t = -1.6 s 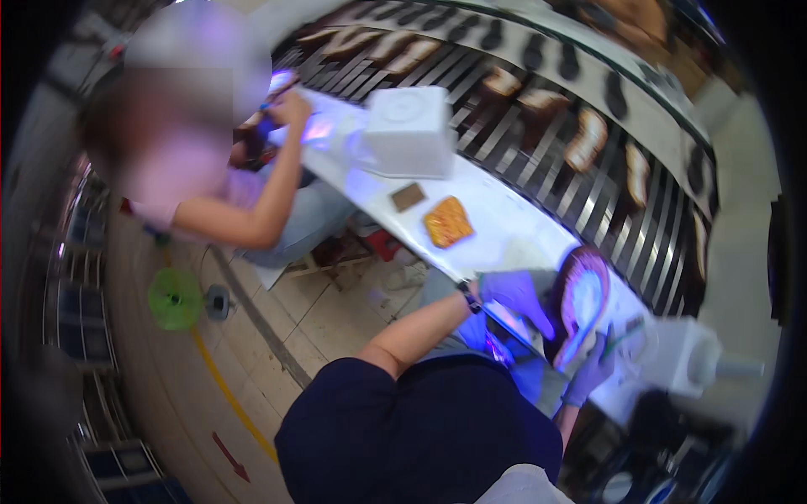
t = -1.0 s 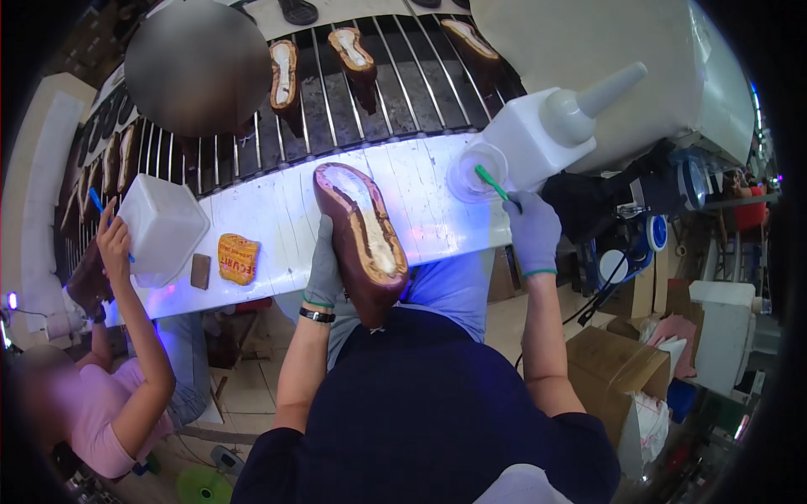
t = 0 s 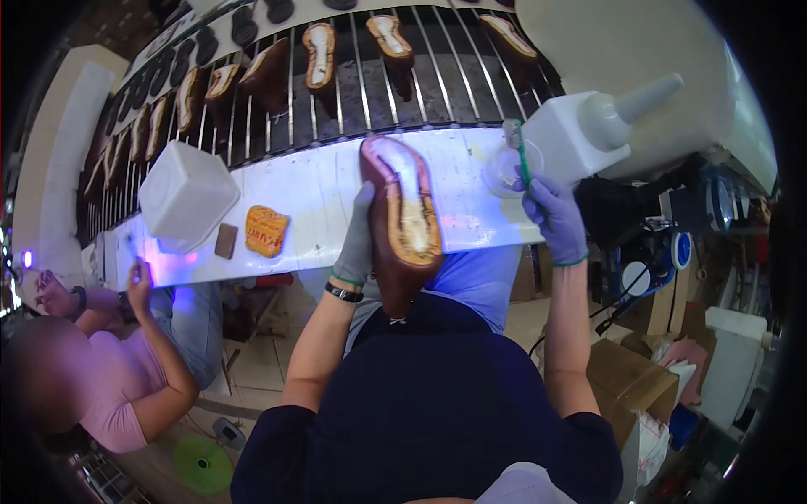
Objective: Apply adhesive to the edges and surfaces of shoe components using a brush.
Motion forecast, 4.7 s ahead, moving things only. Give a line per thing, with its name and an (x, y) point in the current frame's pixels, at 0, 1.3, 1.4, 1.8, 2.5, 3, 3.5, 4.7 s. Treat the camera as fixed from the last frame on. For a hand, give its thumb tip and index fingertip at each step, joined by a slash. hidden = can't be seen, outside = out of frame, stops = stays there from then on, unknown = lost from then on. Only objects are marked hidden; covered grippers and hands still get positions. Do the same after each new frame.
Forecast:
brown leather ankle boot: (401, 217) (440, 209) (438, 207) (437, 206) (421, 208) (417, 199) (428, 218) (444, 273)
green toothbrush: (522, 161) (470, 137) (470, 123) (469, 107) (462, 204) (461, 205) (467, 263) (475, 248)
left hand: (378, 197)/(395, 182) (445, 219)/(420, 167) (451, 226)/(418, 169) (444, 225)/(425, 170) (410, 196)/(412, 179) (398, 175)/(407, 171) (405, 164)/(429, 176) (485, 289)/(495, 279)
right hand: (533, 181)/(515, 181) (506, 162)/(500, 138) (506, 152)/(500, 127) (510, 131)/(500, 109) (510, 195)/(495, 177) (511, 203)/(495, 187) (513, 244)/(495, 226) (509, 228)/(489, 213)

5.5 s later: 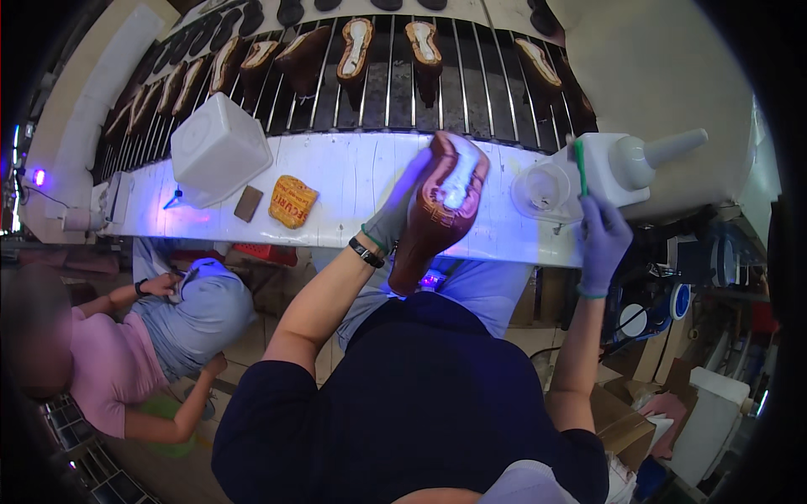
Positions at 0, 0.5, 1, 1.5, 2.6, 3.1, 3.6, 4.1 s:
brown leather ankle boot: (441, 204) (417, 178) (489, 179) (481, 55) (466, 53) stops
brown leather ankle boot: hidden (584, 97) (584, 97) (584, 97) (582, 98) (568, 81) (530, 38) (382, 193)
green toothbrush: (581, 170) (548, 226) stops
left hand: (434, 174)/(440, 159) (365, 148)/(401, 137) (403, 206)/(409, 192) (400, 219)/(404, 212) (401, 233)/(405, 224) (405, 237)/(407, 227) (423, 202)/(415, 174) (415, 205)/(391, 179)
right hand: (573, 199)/(573, 187) (500, 256)/(525, 224) (485, 219)/(492, 200) (461, 89)/(483, 82) (591, 98)/(604, 106) (569, 101)/(586, 96) (557, 66)/(564, 31) (546, 239)/(561, 232)

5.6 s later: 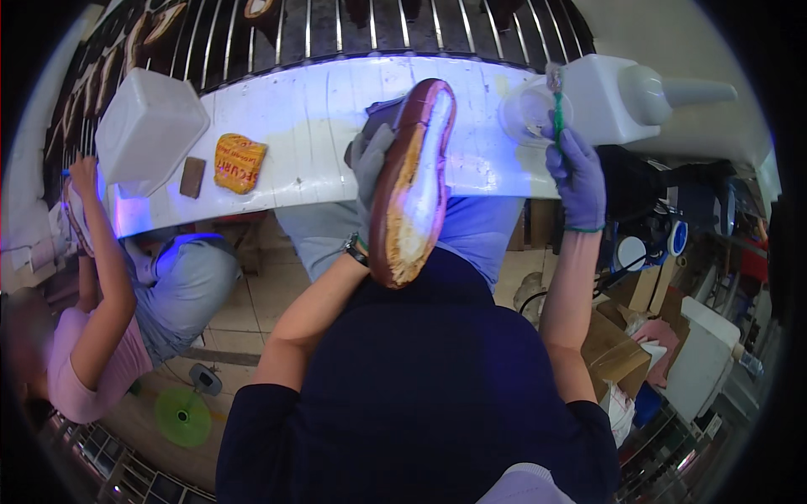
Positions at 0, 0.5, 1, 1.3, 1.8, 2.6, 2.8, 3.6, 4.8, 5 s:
brown leather ankle boot: (411, 179) (415, 177) (422, 180) (419, 181) (417, 176) (416, 184) (412, 188) (419, 112) (350, 120) (352, 126)
green toothbrush: (557, 111) (438, 211) (465, 111) (468, 100) (439, 187) (429, 238) (427, 230) (446, 79) (540, 134) (541, 131)
left hand: (401, 183)/(405, 169) (441, 188)/(388, 159) (436, 184)/(396, 164) (440, 183)/(399, 160) (433, 176)/(398, 145) (446, 212)/(422, 135) (441, 233)/(429, 134) (392, 165)/(431, 115) (355, 174)/(355, 110) (355, 175)/(347, 107)
right hand: (563, 135)/(547, 120) (477, 228)/(471, 202) (489, 138)/(489, 127) (493, 126)/(493, 116) (481, 209)/(472, 187) (480, 236)/(465, 211) (487, 219)/(470, 190) (512, 80)/(495, 58) (541, 156)/(545, 154) (544, 156)/(548, 154)

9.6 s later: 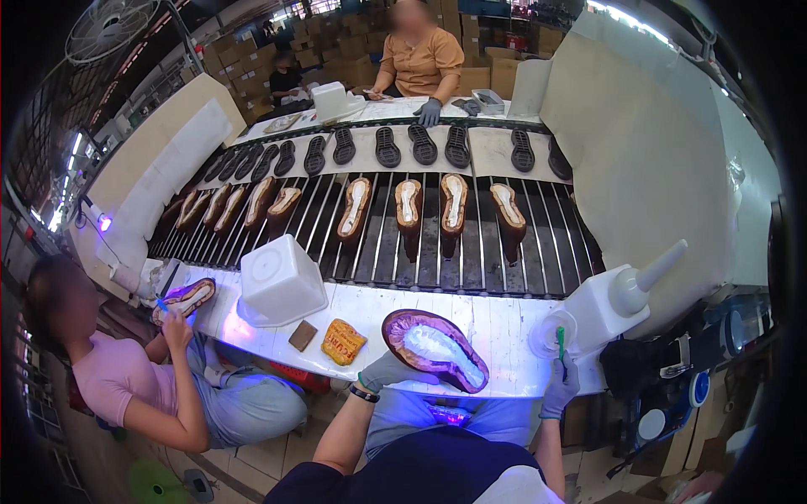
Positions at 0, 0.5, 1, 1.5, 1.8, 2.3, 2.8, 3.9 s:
brown leather ankle boot: (435, 349) (435, 349) (439, 346) (439, 345) (442, 344) (452, 346) (451, 349) (462, 344)
left hand: (431, 375)/(433, 337) (432, 373)/(436, 337) (435, 371)/(444, 341) (436, 377)/(445, 349) (441, 376)/(440, 335) (447, 376)/(448, 335) (450, 382)/(450, 340) (458, 384)/(457, 343)

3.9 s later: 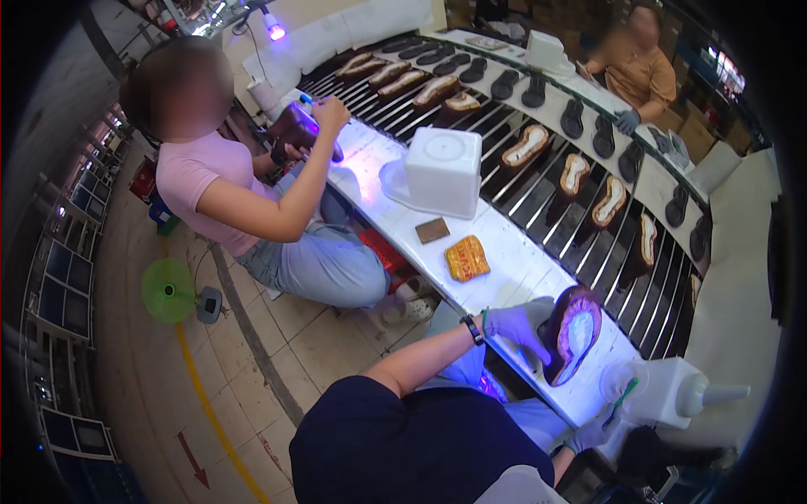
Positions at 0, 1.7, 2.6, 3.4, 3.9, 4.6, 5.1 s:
brown leather ankle boot: (571, 333) (525, 307) (540, 321) (575, 333) (583, 337) (579, 343) (576, 338)
green toothbrush: (622, 398) (624, 395) (651, 359) (605, 342) (630, 305) (625, 328) (593, 379)
left hand: (545, 364)/(567, 329) (511, 329)/(533, 313) (541, 293)/(552, 295) (579, 307)/(584, 299) (578, 351)/(590, 304) (578, 348)/(591, 316) (583, 332)/(586, 314)
right hand: (611, 406)/(615, 403) (616, 411)/(620, 414) (642, 380)/(637, 368) (618, 370)/(623, 353) (638, 338)/(644, 321) (643, 351)/(644, 336) (615, 392)/(615, 376)

